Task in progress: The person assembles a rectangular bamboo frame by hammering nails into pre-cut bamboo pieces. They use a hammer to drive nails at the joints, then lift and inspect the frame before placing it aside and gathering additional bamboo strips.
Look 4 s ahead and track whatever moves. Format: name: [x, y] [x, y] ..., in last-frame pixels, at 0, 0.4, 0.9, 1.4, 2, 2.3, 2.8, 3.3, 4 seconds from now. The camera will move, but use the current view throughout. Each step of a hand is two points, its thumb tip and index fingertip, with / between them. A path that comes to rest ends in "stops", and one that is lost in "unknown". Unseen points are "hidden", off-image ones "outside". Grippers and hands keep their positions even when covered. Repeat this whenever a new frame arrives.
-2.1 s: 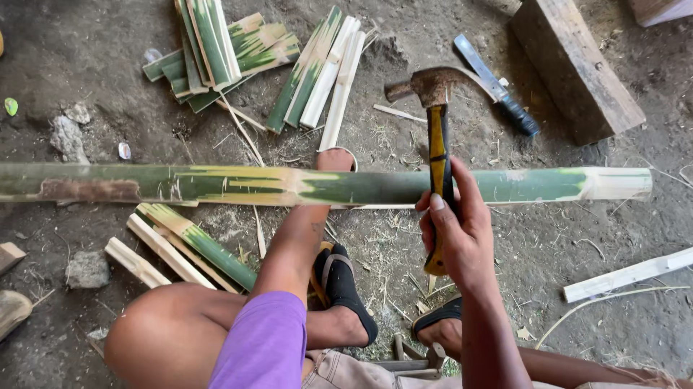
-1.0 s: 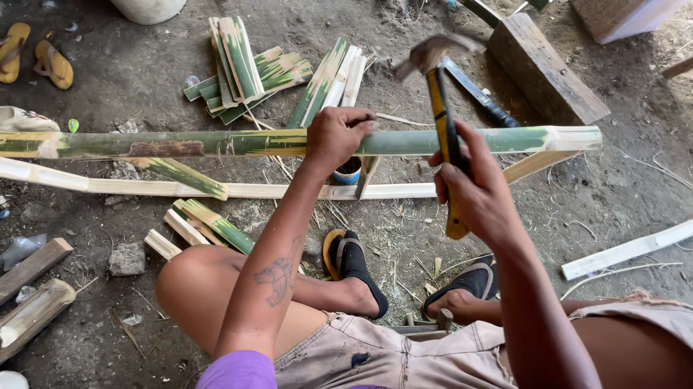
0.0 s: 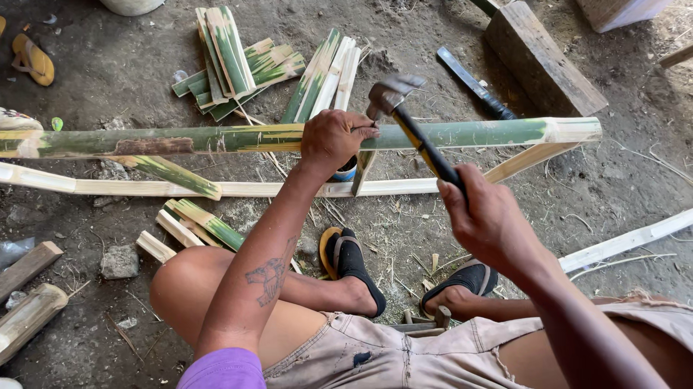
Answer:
claw hammer with yellow and black handle: [417, 137] [414, 141] [425, 139] [433, 132] [413, 148] [455, 121] [456, 127] [476, 106] [409, 134]
left hand: [379, 132]/[375, 125] [376, 135]/[375, 133] [378, 137]/[373, 130] [382, 133]/[377, 130] [380, 139]/[374, 137] [381, 174]/[363, 144] [374, 168]/[357, 152] [371, 167]/[353, 142] [331, 157]/[331, 156]
right hand: [449, 185]/[458, 196] [441, 178]/[454, 193] [453, 192]/[464, 200] [460, 194]/[471, 207] [449, 189]/[452, 194] [489, 206]/[489, 212] [466, 194]/[454, 198] [453, 184]/[450, 196] [418, 173]/[424, 187]

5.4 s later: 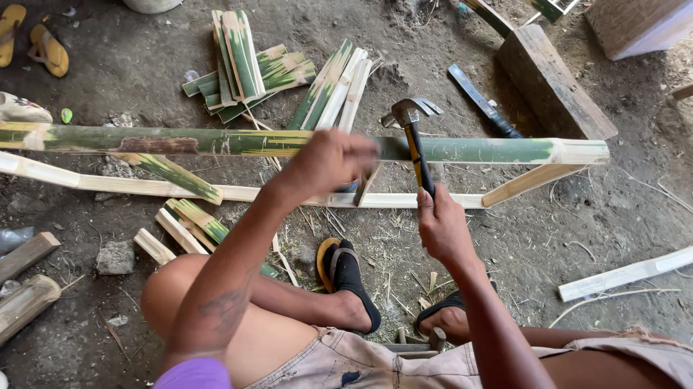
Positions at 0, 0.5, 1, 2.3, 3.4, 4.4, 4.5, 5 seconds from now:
claw hammer with yellow and black handle: [417, 155] [422, 153] [431, 220] [443, 186] [436, 161] [445, 178] [469, 152] [519, 129]
small metal nail: hidden [359, 111] [371, 113] [380, 129] [382, 136] [379, 146] stops
left hand: [368, 159]/[371, 159] [364, 115]/[363, 112] [381, 116]/[373, 119] [382, 133]/[382, 128] [382, 143]/[381, 137] [375, 179]/[358, 154] [378, 179]/[354, 155] [374, 177]/[353, 151]
right hand: [421, 190]/[426, 206] [447, 193]/[457, 209] [437, 245]/[423, 255] [452, 235]/[440, 245] [457, 206]/[464, 224] [467, 213]/[455, 230] [494, 214]/[479, 227] [515, 212]/[494, 219]

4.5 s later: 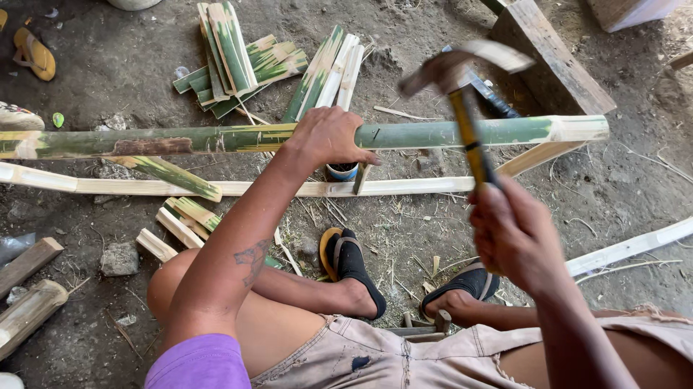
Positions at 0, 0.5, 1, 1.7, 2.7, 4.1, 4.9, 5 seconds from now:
claw hammer with yellow and black handle: [467, 132] [519, 106] [550, 102] [437, 168] [419, 260] stops
rectangular bamboo frame: [305, 158] [304, 155] [303, 154] [298, 156] [311, 218] [351, 115] [310, 160] [310, 163]
left hand: [377, 166]/[352, 143] [373, 164]/[350, 139] [367, 158]/[351, 135] [359, 152]/[350, 134] [344, 246]/[340, 240] [356, 224]/[349, 223] [365, 174]/[352, 154] [373, 170]/[360, 154]
right hand: [494, 193]/[479, 207] [514, 189]/[494, 198] [504, 172]/[487, 184] [451, 204]/[458, 213] [379, 189]/[385, 188] [443, 10]/[429, 16] [379, 168]/[369, 121] [372, 168]/[363, 125]

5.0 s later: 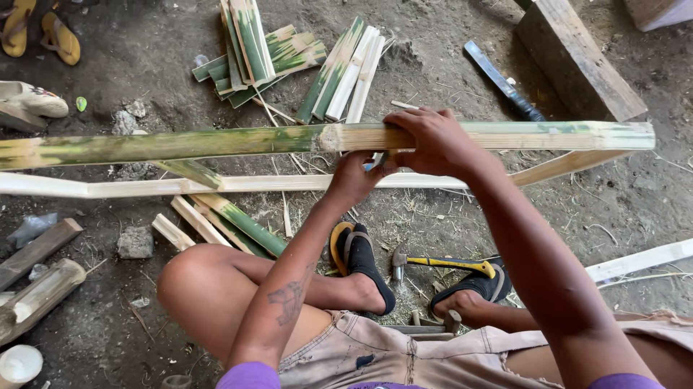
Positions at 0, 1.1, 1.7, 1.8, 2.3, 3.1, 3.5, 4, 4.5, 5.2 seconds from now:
claw hammer with yellow and black handle: [436, 263] [436, 263] [436, 263] [437, 261] [429, 211] [481, 108] [542, 69] [453, 193] [391, 117] [393, 120]
rectangular bamboo frame: [329, 157] [339, 148] [324, 146] [326, 148] [320, 146] [317, 142] [323, 143] [320, 144] [326, 165] [331, 165]
small metal nail: hidden hidden hidden [390, 105] [399, 110] [400, 95] [396, 95] [382, 136] stops
left hand: [395, 167]/[381, 149] [371, 148]/[366, 147] [392, 98]/[389, 92] [392, 103]/[390, 97] [401, 110]/[393, 107] [399, 111]/[393, 105] [398, 111]/[390, 108] [386, 140]/[388, 101] [385, 174]/[384, 153] [383, 175]/[385, 155]
right hand: [394, 164]/[387, 119] [394, 140]/[386, 107] [408, 209]/[407, 203] [420, 257]/[424, 246] [447, 237]/[449, 232] [482, 181]/[482, 179] [490, 151]/[492, 163] [469, 220]/[478, 238] [378, 172]/[391, 157] [377, 169]/[393, 153]

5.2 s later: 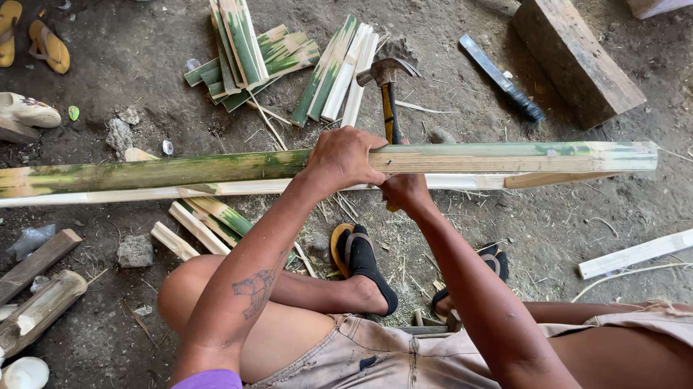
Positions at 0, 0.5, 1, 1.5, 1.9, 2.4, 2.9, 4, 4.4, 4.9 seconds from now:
claw hammer with yellow and black handle: [390, 124] [409, 163] [466, 185] [500, 144] [545, 134] [437, 171] [446, 147] [435, 136] [435, 138] [438, 146]
rectangular bamboo frame: [328, 171] [323, 169] [314, 161] [311, 158] [312, 158] [314, 158] [319, 154] [335, 146] [335, 146] [322, 155]
left hand: [381, 180]/[382, 159] [382, 182]/[378, 158] [380, 165]/[366, 142] [383, 161]/[367, 138] [380, 159]/[366, 136] [379, 159]/[358, 139] [385, 145]/[359, 122] [360, 147]/[352, 136] [369, 157]/[370, 146] [388, 116]/[383, 112]
right hand: [374, 173]/[390, 155] [392, 196]/[411, 191] [491, 240]/[489, 240] [485, 186]/[483, 198] [501, 195]/[496, 204] [462, 199]/[473, 211] [453, 184]/[460, 193] [436, 174]/[445, 185] [436, 171]/[446, 186] [440, 178]/[449, 188]

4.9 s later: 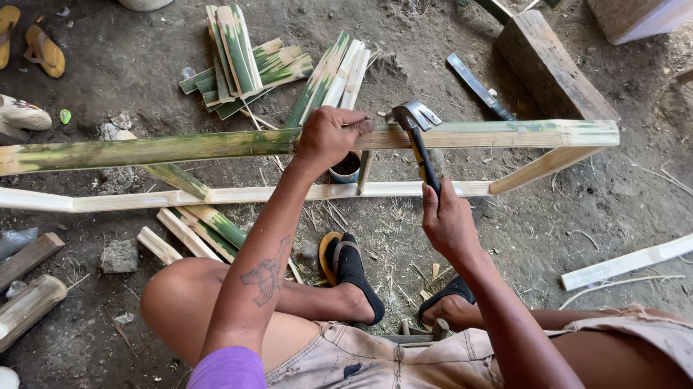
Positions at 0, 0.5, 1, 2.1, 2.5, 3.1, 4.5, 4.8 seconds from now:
claw hammer with yellow and black handle: [422, 156] [423, 154] [435, 142] [485, 125] [553, 92] [439, 161] [572, 104] [435, 155]
small metal nail: [367, 119] [372, 119] [375, 127] [372, 129] [372, 132] [372, 132] hidden hidden
left hand: [375, 126]/[370, 123] [378, 127]/[372, 121] [377, 134]/[374, 128] [377, 131]/[373, 127] [378, 165]/[368, 116] [374, 167]/[341, 147] [370, 160]/[345, 136] [355, 142]/[333, 136]
right hand: [425, 187]/[434, 197] [425, 187]/[434, 198] [449, 184]/[448, 203] [455, 181]/[458, 192] [552, 187]/[517, 195] [449, 192]/[428, 210] [521, 150]/[493, 167] [452, 190]/[458, 207]

